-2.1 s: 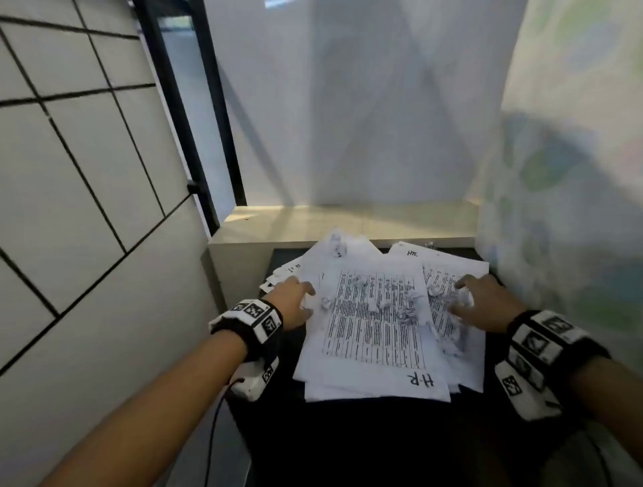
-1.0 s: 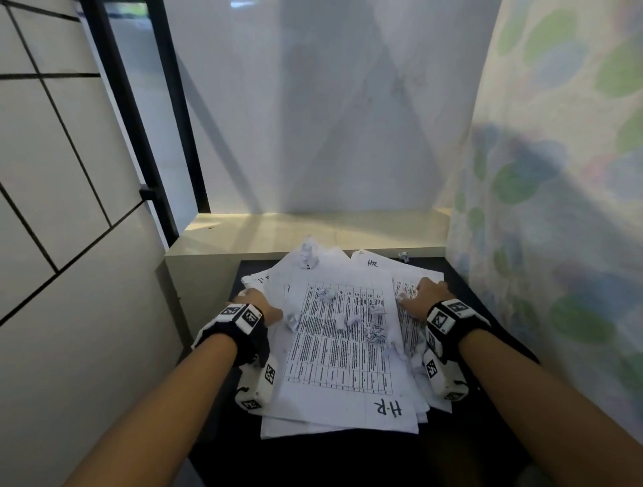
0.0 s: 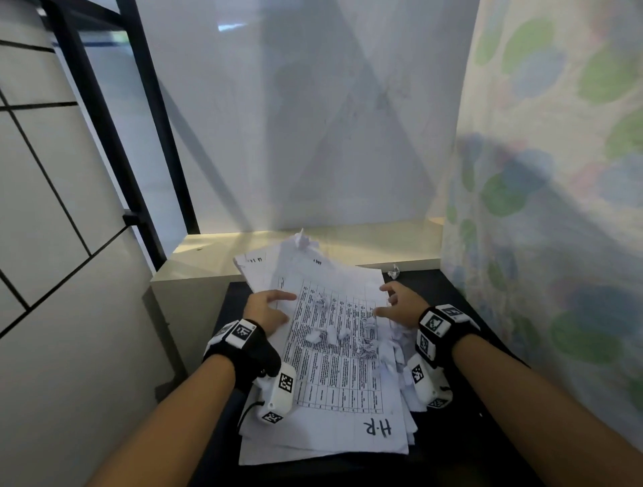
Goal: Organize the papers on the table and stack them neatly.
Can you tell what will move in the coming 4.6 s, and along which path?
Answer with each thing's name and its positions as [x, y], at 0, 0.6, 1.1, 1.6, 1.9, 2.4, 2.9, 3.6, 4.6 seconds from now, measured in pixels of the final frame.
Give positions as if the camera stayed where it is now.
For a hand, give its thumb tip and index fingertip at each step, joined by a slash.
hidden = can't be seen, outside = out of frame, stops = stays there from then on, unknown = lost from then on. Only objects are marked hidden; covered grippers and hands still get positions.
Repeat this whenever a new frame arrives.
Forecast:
stack of printed papers: [330, 351] [323, 257] [332, 197] [335, 194] [334, 223] [328, 231] [326, 218] [317, 221] [313, 239]
left hand: [281, 319]/[293, 298] [283, 244]/[294, 233] [282, 202]/[294, 187] [270, 211]/[287, 161] [283, 217]/[254, 148] [286, 203]/[228, 136] [264, 207]/[249, 179] [257, 212]/[246, 184] [254, 214]/[235, 191]
right hand: [372, 311]/[381, 291] [368, 251]/[391, 235] [373, 197]/[400, 198] [375, 176]/[391, 172] [355, 188]/[376, 176] [363, 208]/[374, 189] [371, 195]/[371, 183] [358, 179]/[372, 172] [354, 191]/[386, 157]

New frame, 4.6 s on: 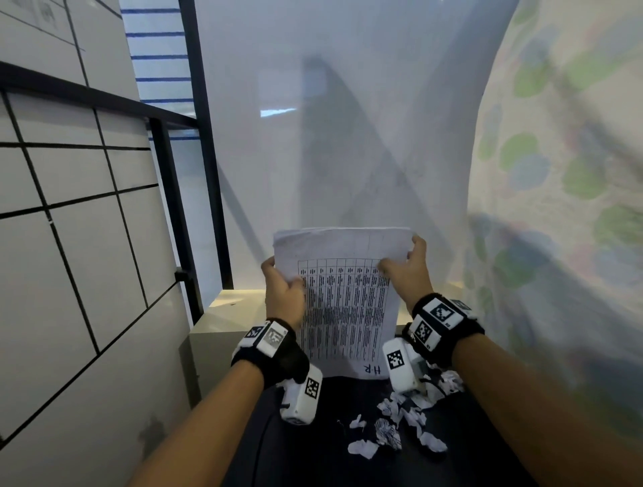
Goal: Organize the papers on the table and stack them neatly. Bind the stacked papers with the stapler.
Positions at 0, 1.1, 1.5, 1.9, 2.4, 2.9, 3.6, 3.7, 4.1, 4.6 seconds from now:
stack of printed papers: [344, 301] [341, 304] [337, 302] [334, 303] [333, 304] [334, 301] [331, 307] stops
black stapler: hidden hidden hidden hidden hidden hidden hidden hidden [519, 423] [504, 412]
left hand: [294, 278]/[279, 258] [291, 260]/[281, 243] [293, 307]/[286, 291] [293, 333]/[285, 312] [286, 305]/[284, 295] [273, 238]/[270, 227] [282, 267]/[281, 261] [282, 267]/[277, 259] stops
right hand: [379, 261]/[406, 233] [375, 260]/[389, 253] [363, 298]/[371, 294] [366, 324]/[370, 307] [367, 290]/[374, 278] [374, 253]/[374, 242] [369, 279]/[371, 270] [370, 285]/[381, 274] [483, 394]/[488, 367] [499, 434]/[511, 421]

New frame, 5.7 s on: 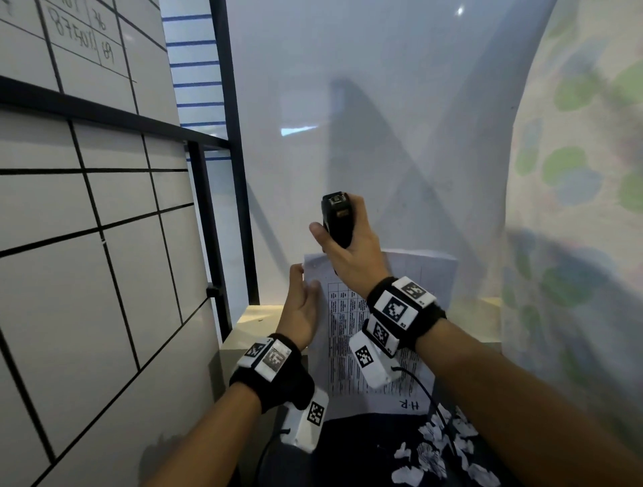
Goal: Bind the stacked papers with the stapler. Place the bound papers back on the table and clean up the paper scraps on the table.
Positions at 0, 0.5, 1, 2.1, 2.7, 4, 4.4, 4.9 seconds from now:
stack of printed papers: [377, 331] [377, 334] [375, 338] [377, 339] [371, 330] [364, 283] [374, 279] [315, 362]
black stapler: [338, 219] [323, 217] [340, 218] [330, 214] [459, 232] hidden hidden [579, 476]
bunch of crumpled paper scraps: [440, 447] [440, 447] [440, 447] [440, 447] [440, 447] [440, 447] [440, 447] [479, 430]
left hand: [315, 276]/[323, 275] [324, 274]/[324, 262] [320, 274]/[315, 261] [329, 281]/[343, 288] [334, 280]/[344, 280] [313, 217]/[309, 215] [322, 328]/[319, 321] [269, 404]/[265, 391]
right hand: [312, 223]/[331, 203] [302, 211]/[313, 225] [319, 209]/[330, 221] [313, 217]/[321, 226] [450, 211]/[451, 215] [412, 349]/[412, 331] [416, 333]/[408, 325] outside/[367, 443]

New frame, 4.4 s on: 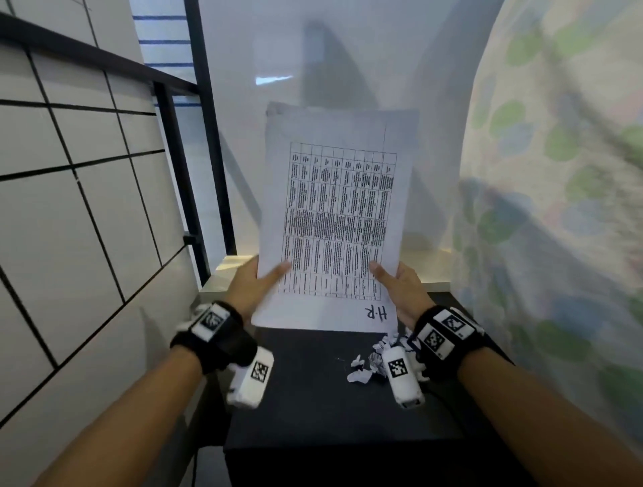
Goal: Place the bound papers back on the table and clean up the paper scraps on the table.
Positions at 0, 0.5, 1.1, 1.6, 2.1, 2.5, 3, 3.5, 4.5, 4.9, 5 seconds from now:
stack of printed papers: [337, 219] [285, 294] [309, 362] [314, 359] [313, 349] stops
bunch of crumpled paper scraps: [377, 362] [414, 336] [420, 329] [417, 334] [420, 347] [421, 338] [416, 335] [425, 316] [414, 309] [440, 292] [435, 295]
small handful of paper scraps: hidden hidden hidden hidden hidden hidden hidden [400, 318] [401, 313] [408, 333] [411, 337]
left hand: [288, 257]/[287, 254] [245, 325]/[242, 317] [264, 380]/[259, 377] [276, 383]/[259, 355] [322, 357]/[317, 332] [425, 364]/[401, 312] [421, 362]/[405, 327] [400, 322]/[391, 315] [403, 319]/[398, 308] [415, 349]/[407, 346] [422, 360]/[409, 347]
right hand: [369, 262]/[364, 258] [338, 413]/[328, 355] [367, 379]/[375, 342] [351, 408]/[347, 360] [389, 362]/[384, 328] [439, 351]/[423, 298] [422, 346]/[415, 328] [430, 324]/[433, 319] [415, 317]/[413, 312] [440, 301]/[439, 296] [436, 304]/[435, 299]

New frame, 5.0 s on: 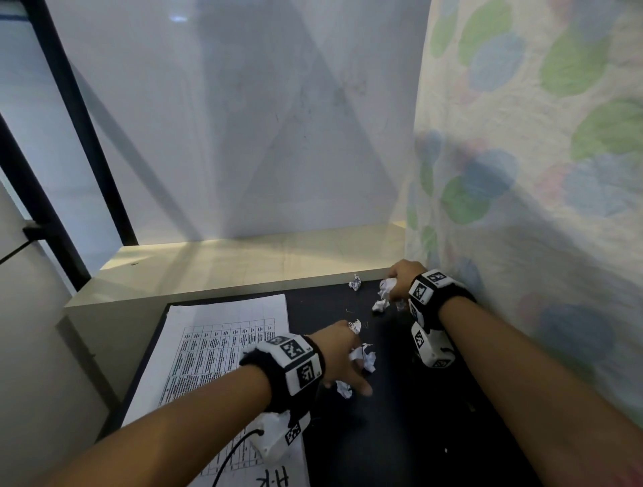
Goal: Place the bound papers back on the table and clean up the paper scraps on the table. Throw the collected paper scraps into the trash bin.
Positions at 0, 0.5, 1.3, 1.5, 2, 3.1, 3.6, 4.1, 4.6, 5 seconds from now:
bunch of crumpled paper scraps: [387, 288] [368, 307] [285, 324] [193, 368] outside outside outside hidden hidden hidden
small handful of paper scraps: [356, 354] [345, 360] [178, 371] [79, 408] outside hidden hidden hidden hidden hidden
left hand: [369, 389]/[353, 366] [339, 388]/[345, 383] [196, 403]/[188, 388] [108, 442]/[100, 428] outside outside unknown
right hand: [388, 300]/[387, 292] [368, 315]/[369, 299] [285, 339]/[293, 323] [207, 374]/[209, 362] outside outside outside outside outside/[200, 476] [369, 361]/[356, 339]

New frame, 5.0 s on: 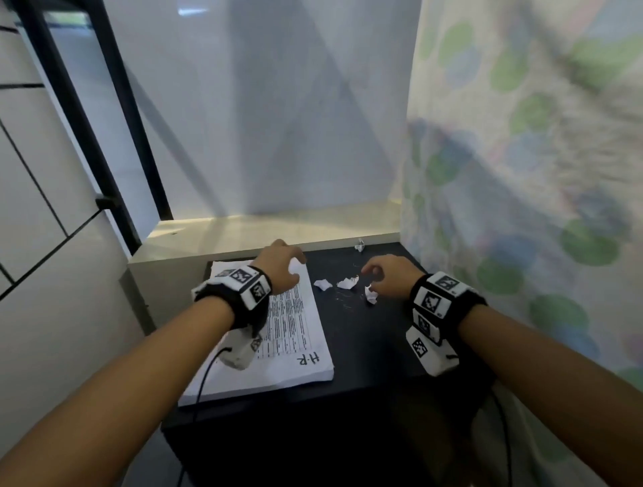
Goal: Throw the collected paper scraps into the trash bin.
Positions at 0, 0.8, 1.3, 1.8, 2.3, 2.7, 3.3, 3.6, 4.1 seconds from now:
small crumpled paper ball: [359, 245] [359, 245] [359, 245] [359, 245] [359, 249] [360, 254] [371, 237] [357, 246] [211, 344]
left hand: [297, 274]/[303, 259] [332, 288]/[323, 284] [318, 271]/[324, 278] [349, 261]/[347, 255] [375, 292]/[376, 285] [376, 294]/[376, 291] [356, 273]/[357, 279] [317, 276]/[321, 276] [146, 366]/[176, 363]
right hand: [373, 284]/[363, 273] [356, 278]/[354, 267] [345, 280]/[347, 279] [372, 242]/[373, 237] [355, 250]/[360, 249] [364, 249]/[363, 244] [366, 237]/[372, 241] [354, 248]/[356, 247] [207, 353]/[211, 349]

